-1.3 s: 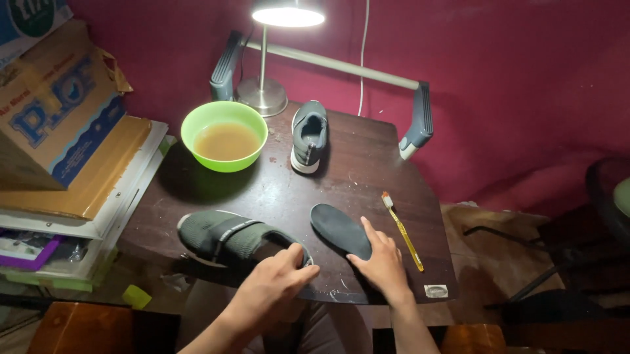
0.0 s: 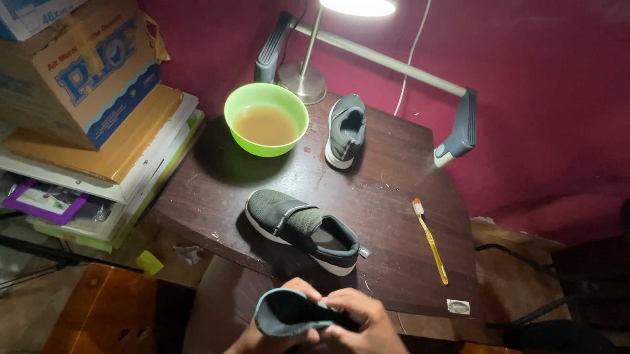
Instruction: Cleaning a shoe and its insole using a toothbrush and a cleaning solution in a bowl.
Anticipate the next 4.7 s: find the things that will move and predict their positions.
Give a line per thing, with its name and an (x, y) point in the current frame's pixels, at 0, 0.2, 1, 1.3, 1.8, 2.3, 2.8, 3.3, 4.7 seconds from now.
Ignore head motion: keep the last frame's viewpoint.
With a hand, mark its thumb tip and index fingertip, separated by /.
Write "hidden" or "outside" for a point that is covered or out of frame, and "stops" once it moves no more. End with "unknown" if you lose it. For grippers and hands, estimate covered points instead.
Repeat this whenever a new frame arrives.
dark gray insole: (303, 313) (313, 308) (368, 249) (352, 237) (338, 238) (340, 237) hidden hidden (332, 238)
left hand: (315, 333)/(317, 301) (307, 332)/(311, 290) (298, 262)/(314, 207) (305, 260)/(310, 208) (309, 259)/(314, 206) (310, 258)/(315, 207) (311, 255)/(314, 205) (310, 256)/(307, 201) (311, 255)/(301, 203)
right hand: (320, 333)/(320, 307) (335, 320)/(332, 305) (355, 246)/(353, 255) (326, 230)/(326, 233) (362, 258)/(349, 223) (348, 235)/(341, 229) (333, 236)/(335, 235) (329, 235)/(330, 231) (349, 258)/(341, 234)

